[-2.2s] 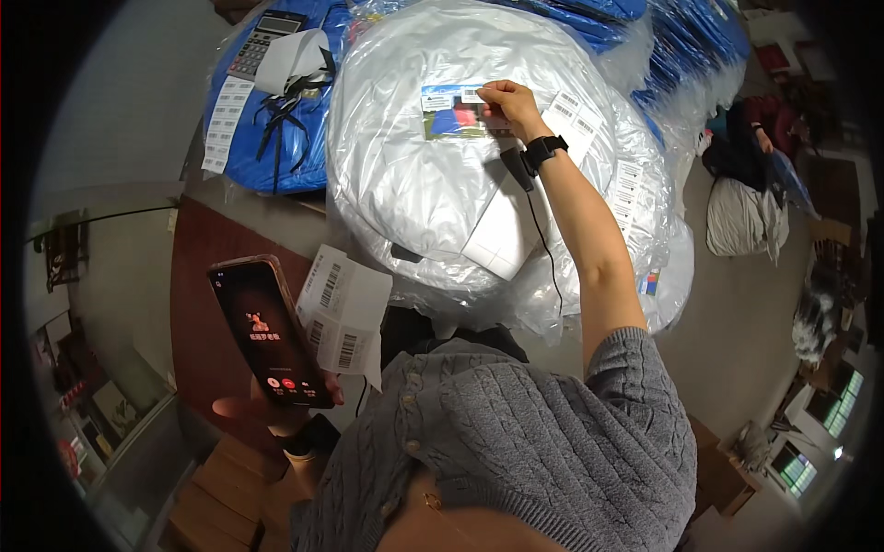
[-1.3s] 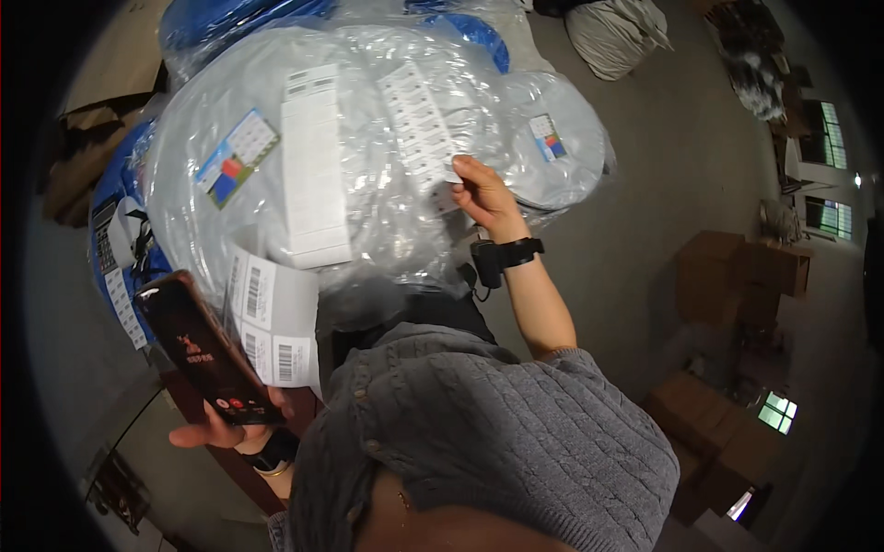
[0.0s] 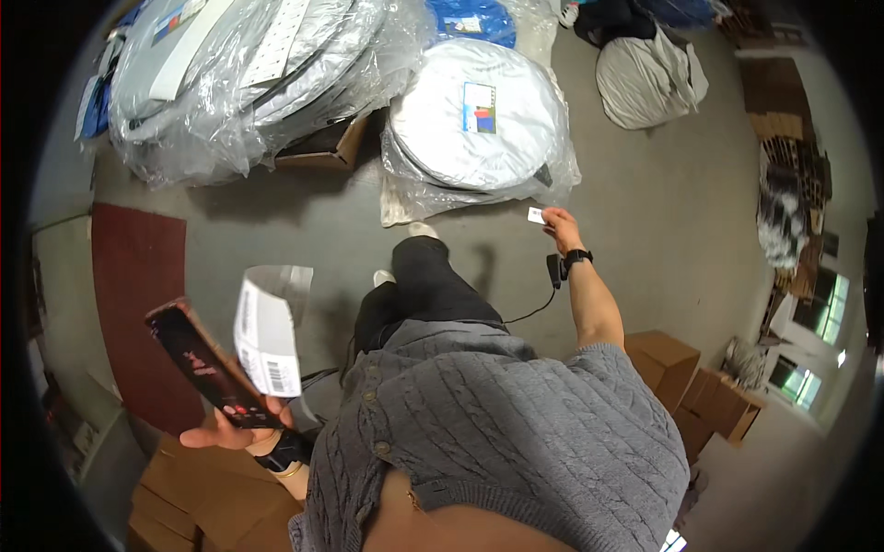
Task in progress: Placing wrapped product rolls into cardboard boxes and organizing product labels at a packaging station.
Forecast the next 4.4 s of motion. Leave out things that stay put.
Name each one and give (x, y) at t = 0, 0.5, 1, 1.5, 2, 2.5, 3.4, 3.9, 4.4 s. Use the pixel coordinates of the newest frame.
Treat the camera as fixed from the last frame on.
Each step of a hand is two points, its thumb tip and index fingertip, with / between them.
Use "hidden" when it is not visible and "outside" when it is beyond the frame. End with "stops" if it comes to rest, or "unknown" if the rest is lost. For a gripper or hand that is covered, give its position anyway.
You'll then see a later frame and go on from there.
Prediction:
smartphone: (210, 367) (351, 383) (431, 343) (432, 347) (452, 294) (454, 305) (453, 247) (502, 219) (569, 297)
barcode label sheet: (271, 328) (372, 331) (465, 300) (467, 303) (476, 242) (482, 259) (489, 200) (550, 165) (647, 251)
round white plastic-wrapped package: (478, 119) (478, 119) (478, 119) (478, 119) (468, 117) (468, 125) (499, 125) (491, 124) (491, 124)
small barcode sticker: (536, 215) (485, 125) (464, 116) (464, 117) (464, 119) (465, 122) (505, 124) hidden hidden
left hand: (186, 443)/(226, 349) (388, 437)/(334, 407) (493, 364)/(441, 369) (506, 361)/(462, 378) (527, 296)/(461, 316) (531, 328)/(456, 341) (464, 346)/(480, 254) (502, 330)/(506, 217) (525, 430)/(582, 290)
right hand: (543, 211)/(545, 210) (488, 114)/(491, 112) (466, 113)/(467, 110) (461, 117)/(458, 106) (518, 102)/(523, 83) (528, 100)/(543, 93) (569, 140)/(572, 143) (544, 144)/(507, 105) (612, 240)/(586, 210)

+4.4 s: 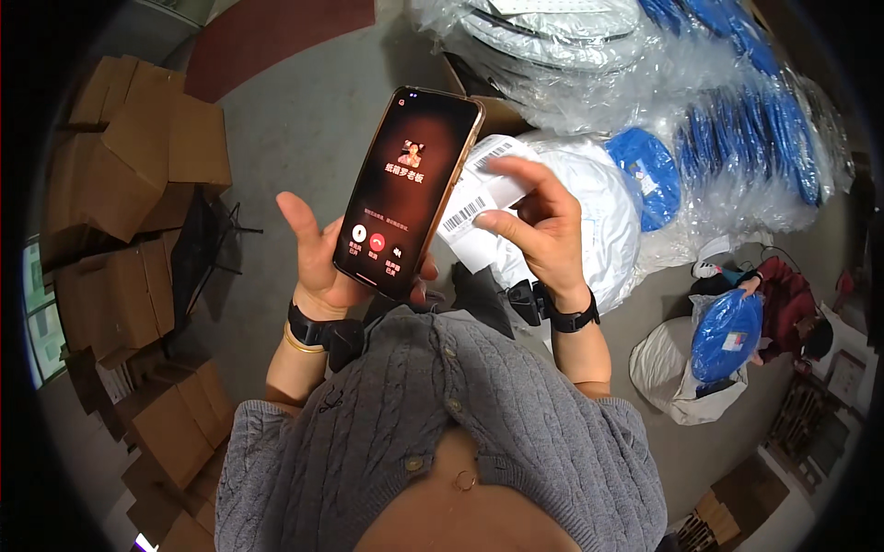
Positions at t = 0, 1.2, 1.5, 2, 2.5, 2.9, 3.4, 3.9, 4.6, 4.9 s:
smartphone: (407, 193) (384, 192) (407, 182) (447, 185) (476, 120) outside (566, 22) (540, 9) (560, 10) (560, 8)
barcode label sheet: (483, 200) (473, 288) (518, 178) (510, 179) (561, 105) outside outside stops
small barcode sticker: (495, 155) (619, 176) (664, 223) hidden hidden hidden hidden (626, 123) (642, 27) (646, 21)
left hand: (268, 204)/(420, 206) (248, 206)/(399, 199) (303, 191)/(417, 190) (388, 174)/(450, 186) (408, 103)/(474, 129) outside outside/(570, 28) outside/(546, 19) outside/(569, 39) outside/(571, 31)
right hand: (485, 219)/(494, 165) (620, 218)/(660, 188) (620, 239)/(657, 232) (594, 221)/(624, 204) (585, 173)/(617, 152) (609, 199)/(641, 188) (572, 189)/(605, 186) (576, 131)/(616, 132) (565, 55)/(635, 46) (568, 50)/(639, 40)

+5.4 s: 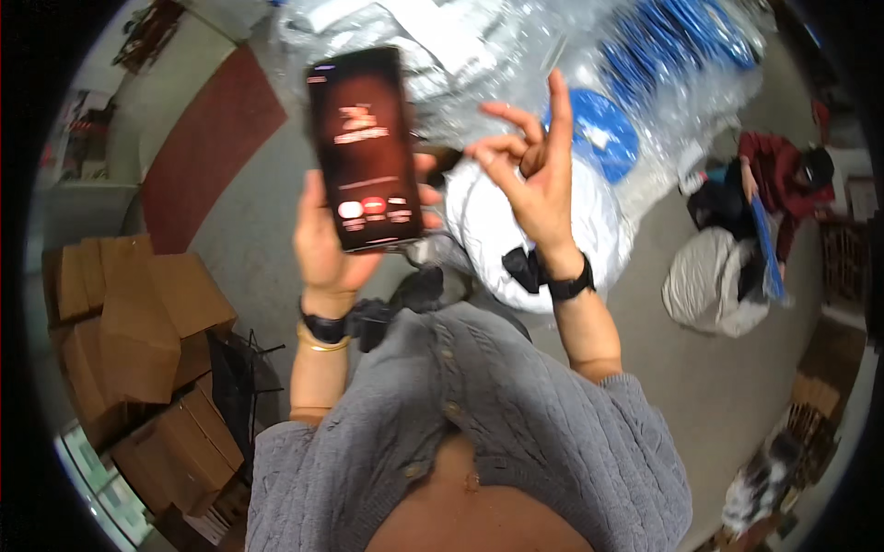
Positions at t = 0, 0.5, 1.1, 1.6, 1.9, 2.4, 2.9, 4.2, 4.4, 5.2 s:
smartphone: (365, 149) (378, 262) (452, 261) (449, 255) (386, 297) (357, 310) (357, 329) (353, 347) (355, 343) (421, 295)
round white plastic-wrapped package: (539, 228) (547, 221) (534, 227) (534, 235) (491, 276) (458, 285) (447, 313) (441, 322) (443, 318) (513, 219)
small barcode sticker: (545, 233) (545, 233) (544, 228) (539, 237) (509, 252) (453, 278) (437, 308) (428, 319) (431, 314) (516, 233)
small barcode sticker: (555, 52) (642, 241) (635, 243) (630, 266) (583, 304) hidden hidden (528, 208) (528, 207) hidden
left hand: (299, 171)/(391, 138) (342, 292)/(408, 246) (443, 262)/(456, 261) (445, 257)/(455, 255) (379, 298)/(393, 296) (350, 314)/(358, 307) (350, 334)/(363, 329) (348, 351)/(352, 343) (350, 349)/(356, 339) (413, 302)/(430, 295)
right hand: (490, 154)/(562, 82) (603, 259)/(636, 247) (614, 242)/(635, 249) (613, 271)/(632, 274) (567, 306)/(588, 306) (536, 313)/(564, 304) (520, 232)/(541, 206) (528, 211)/(534, 205) (527, 211)/(541, 199) (588, 191)/(596, 188)

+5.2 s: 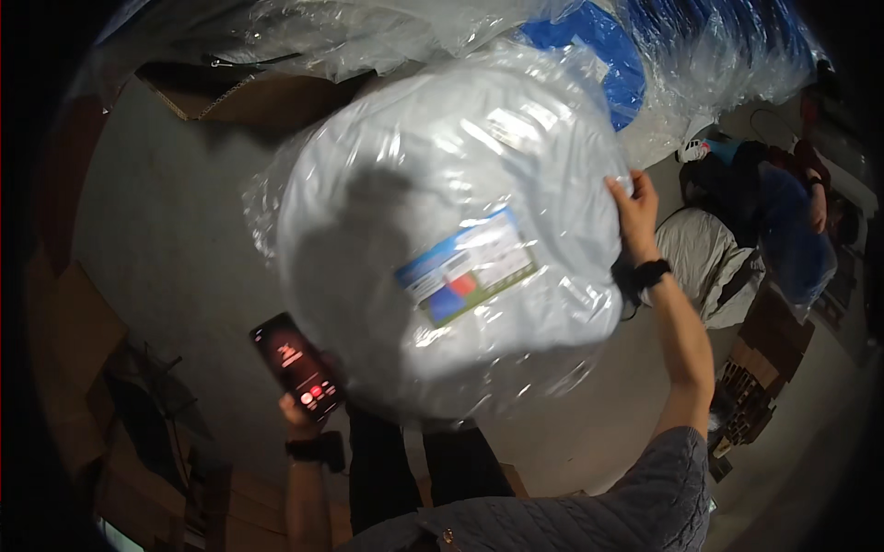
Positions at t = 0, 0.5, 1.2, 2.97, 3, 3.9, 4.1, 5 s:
smartphone: (296, 366) (324, 329) (200, 511) outside outside outside stops
round white plastic-wrapped package: (453, 241) (456, 205) outside hidden hidden hidden hidden hidden
small barcode sticker: (457, 266) (505, 179) hidden hidden hidden hidden hidden hidden
left hand: (284, 389)/(311, 357) (328, 373)/(363, 315) outside/(206, 473) outside outside outside stops
right hand: (604, 179)/(614, 172) (607, 139)/(634, 125) (541, 320)/(541, 311) (176, 529)/(178, 526) (187, 545)/(189, 541) outside stops

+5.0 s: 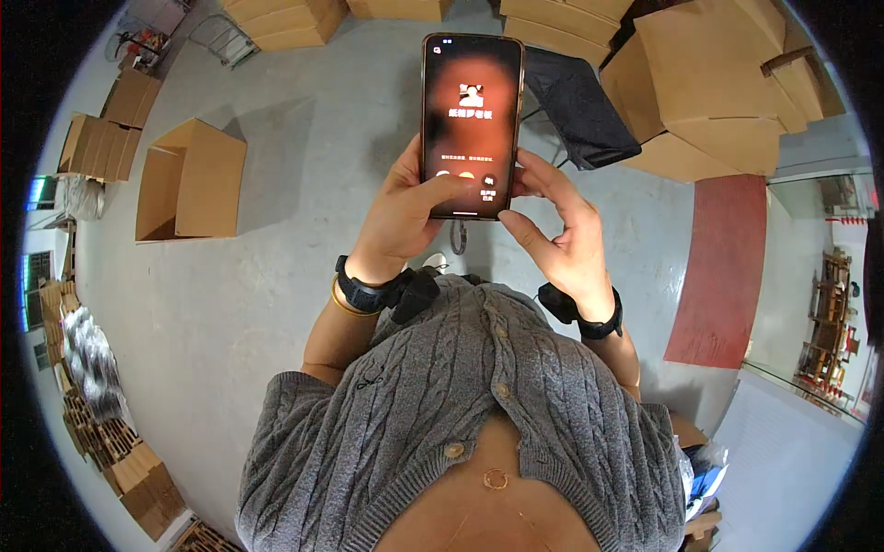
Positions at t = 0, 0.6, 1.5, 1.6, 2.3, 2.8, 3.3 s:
smartphone: (471, 126) (468, 118) (458, 116) (455, 115) (462, 119) (459, 127) (469, 122)
left hand: (465, 178)/(466, 128) (438, 208)/(467, 115) (425, 203)/(455, 114) (424, 202)/(452, 114) (416, 204)/(454, 120) (411, 204)/(456, 124) (437, 202)/(466, 120)
right hand: (505, 217)/(520, 152) (507, 202)/(526, 143) (497, 197)/(513, 142) (494, 196)/(510, 141) (493, 197)/(513, 147) stops

